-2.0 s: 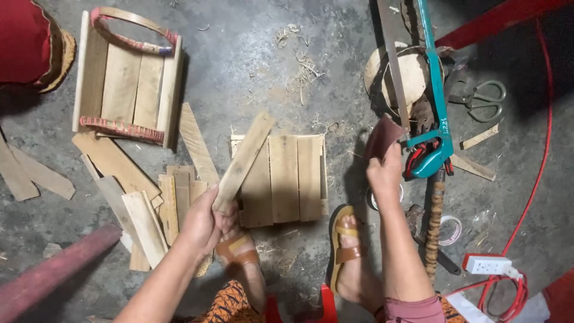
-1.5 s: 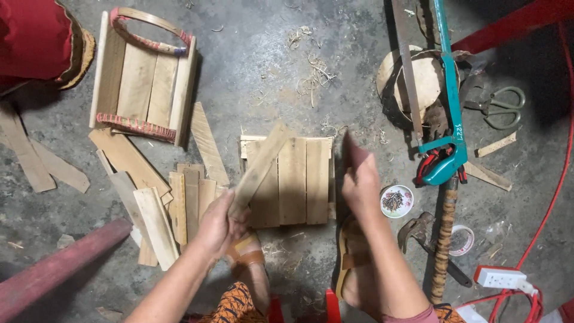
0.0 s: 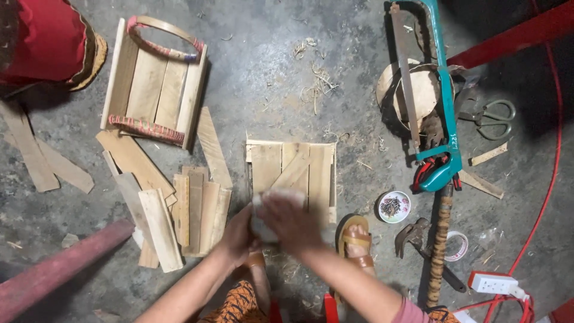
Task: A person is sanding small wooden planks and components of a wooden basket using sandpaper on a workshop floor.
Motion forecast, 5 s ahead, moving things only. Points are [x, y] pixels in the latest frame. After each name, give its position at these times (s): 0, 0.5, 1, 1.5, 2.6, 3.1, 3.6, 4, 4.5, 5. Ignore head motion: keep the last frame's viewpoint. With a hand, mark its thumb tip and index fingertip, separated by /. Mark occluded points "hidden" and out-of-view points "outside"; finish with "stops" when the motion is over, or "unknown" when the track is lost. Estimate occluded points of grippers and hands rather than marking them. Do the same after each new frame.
maroon sandpaper sheet with white back: [274, 211] [296, 220] [278, 184] [302, 195] [500, 244] outside [384, 253] [421, 207] [342, 167] [318, 166]
narrow wooden plank: [287, 179] [241, 172] [236, 164] [255, 173] [199, 194] hidden hidden [235, 191] [224, 133] [202, 183]
slatted wooden basket body without handles: [292, 179] [292, 179] [292, 179] [292, 179] [292, 179] [292, 179] [292, 179] [292, 179] [292, 179] [264, 194]
left hand: [257, 203]/[269, 219] [213, 192]/[227, 206] [207, 186]/[228, 196] [227, 193]/[238, 223] [170, 240]/[194, 248] unknown
right hand: [277, 235]/[258, 204] [302, 216]/[285, 203] [276, 185]/[262, 177] [301, 196]/[301, 179] [529, 296]/[489, 235] outside [389, 276]/[377, 251] [423, 228]/[418, 219] [334, 179]/[335, 174] [311, 181]/[306, 183]

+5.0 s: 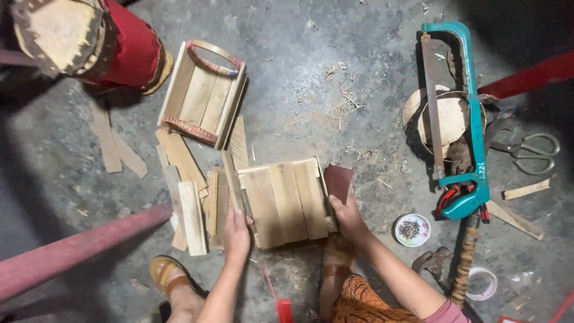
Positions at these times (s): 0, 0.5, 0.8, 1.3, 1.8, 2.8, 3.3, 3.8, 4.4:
maroon sandpaper sheet with white back: [338, 183] [282, 210] [290, 208] [320, 160] [315, 172] [298, 189] [321, 169] [297, 190] [319, 173]
narrow wooden plank: [233, 186] [299, 183] [298, 182] [288, 208] [291, 209] [279, 217] [279, 205] [277, 216] [292, 202]
left hand: [237, 210]/[240, 205] [285, 232]/[293, 237] [278, 233]/[280, 239] [281, 232]/[283, 211] [268, 220]/[290, 221] [264, 221]/[283, 225] [266, 216]/[265, 238] [279, 226]/[281, 231] [283, 229]/[287, 229]
right hand: [329, 197]/[326, 198] [279, 214]/[273, 220] [289, 220]/[275, 216] [307, 173]/[307, 172] [333, 184]/[304, 165] [321, 196]/[282, 192] [313, 161]/[317, 156] [301, 183]/[294, 179] [321, 179]/[321, 164]

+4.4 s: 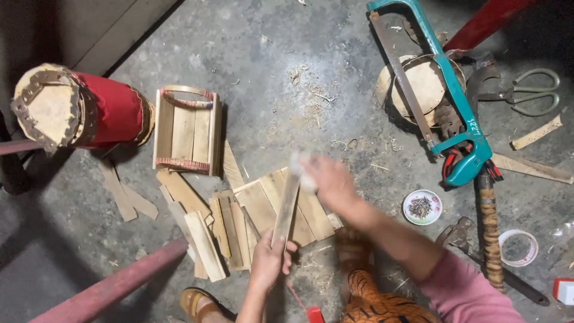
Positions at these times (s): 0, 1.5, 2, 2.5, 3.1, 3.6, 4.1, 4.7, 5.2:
maroon sandpaper sheet with white back: [304, 171] [313, 171] [293, 177] [293, 178] [295, 181] [276, 208] [313, 172] [293, 191] [318, 159]
narrow wooden plank: [286, 206] [297, 208] [282, 215] [279, 216] [280, 219] [269, 220] [289, 206] [286, 224] [285, 209]
left hand: [283, 234]/[288, 233] [279, 231]/[274, 216] [276, 233]/[276, 224] [273, 235]/[271, 225] [275, 236]/[275, 228] [257, 228]/[230, 209] [299, 237]/[280, 219] [292, 240]/[285, 222] [283, 239]/[281, 225]
right hand: [307, 177]/[303, 162] [345, 193]/[311, 163] [314, 182]/[281, 174] [310, 190]/[284, 169] [308, 190]/[288, 176] [295, 229]/[277, 217] [326, 178]/[312, 162] [311, 199]/[273, 195] [300, 158]/[304, 144]

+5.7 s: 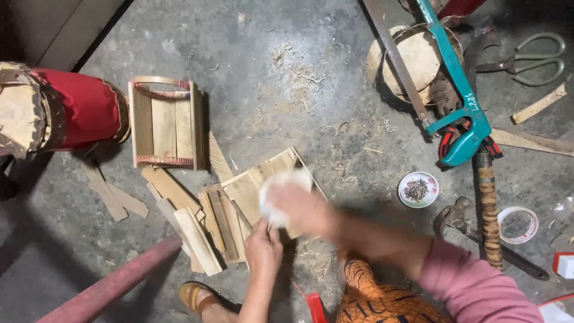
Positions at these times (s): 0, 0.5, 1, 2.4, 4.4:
maroon sandpaper sheet with white back: [283, 195] [309, 146] [285, 164] [281, 200] [297, 160]
narrow wooden plank: [273, 224] [282, 189] [274, 207] [283, 187] [283, 212]
left hand: [271, 230]/[274, 217] [270, 221]/[264, 205] [286, 228]/[273, 213] [276, 231]/[278, 222] [274, 226]/[288, 215]
right hand: [291, 214]/[275, 207] [336, 168]/[308, 142] [319, 176]/[269, 164] [286, 208]/[273, 193] [297, 181]/[283, 177]

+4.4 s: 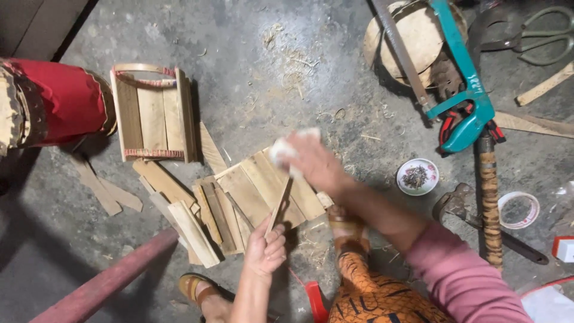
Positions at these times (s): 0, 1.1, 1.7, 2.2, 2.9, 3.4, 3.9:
maroon sandpaper sheet with white back: [292, 148] [314, 154] [314, 164] [316, 164] [309, 165] [291, 174] [302, 164]
narrow wooden plank: [280, 203] [245, 197] hidden hidden hidden hidden hidden
wide notched wooden plank: [163, 183] [163, 183] [163, 183] [163, 183] [136, 207] [288, 213] [283, 202]
left hand: [271, 217]/[284, 206] [236, 234]/[229, 222] [222, 229]/[210, 222] [195, 213]/[165, 207] [159, 228]/[160, 219] [282, 223]/[282, 206] [284, 225]/[275, 207]
right hand: [293, 171]/[279, 167] [321, 162]/[309, 151] [322, 174]/[311, 159] [329, 179]/[313, 163] [312, 174]/[303, 163] [295, 184]/[276, 168] [319, 174]/[287, 162]

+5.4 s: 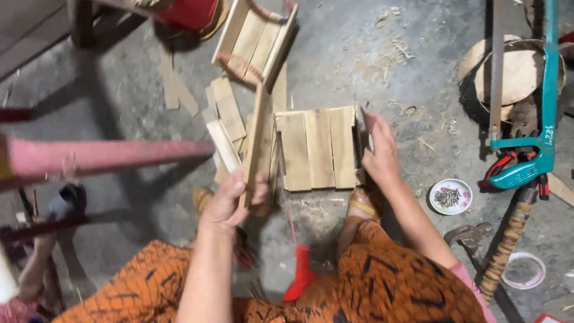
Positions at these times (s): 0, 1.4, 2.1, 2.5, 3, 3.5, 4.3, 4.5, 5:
maroon sandpaper sheet with white back: [365, 128] [260, 120] [301, 133] [278, 196] [289, 123] [244, 146] [367, 36] [356, 59] [308, 103]
wide notched wooden plank: [256, 144] [262, 129] [304, 148] [283, 158] [272, 163] [273, 121] [291, 132] [292, 130] [281, 165]
left hand: [254, 181]/[259, 163] [247, 127]/[278, 135] [280, 140]/[318, 148] [260, 165]/[303, 173] [245, 162]/[289, 161] [272, 137]/[279, 139] [273, 154]/[275, 125] [288, 160]/[287, 134] [288, 147]/[293, 164]
right hand: [362, 144]/[360, 115] [260, 144]/[236, 105] [273, 161]/[282, 126] [293, 165]/[270, 171] [303, 136]/[282, 102] [241, 126]/[241, 128] [374, 83]/[362, 28] [325, 96]/[328, 90] [289, 133]/[288, 119]

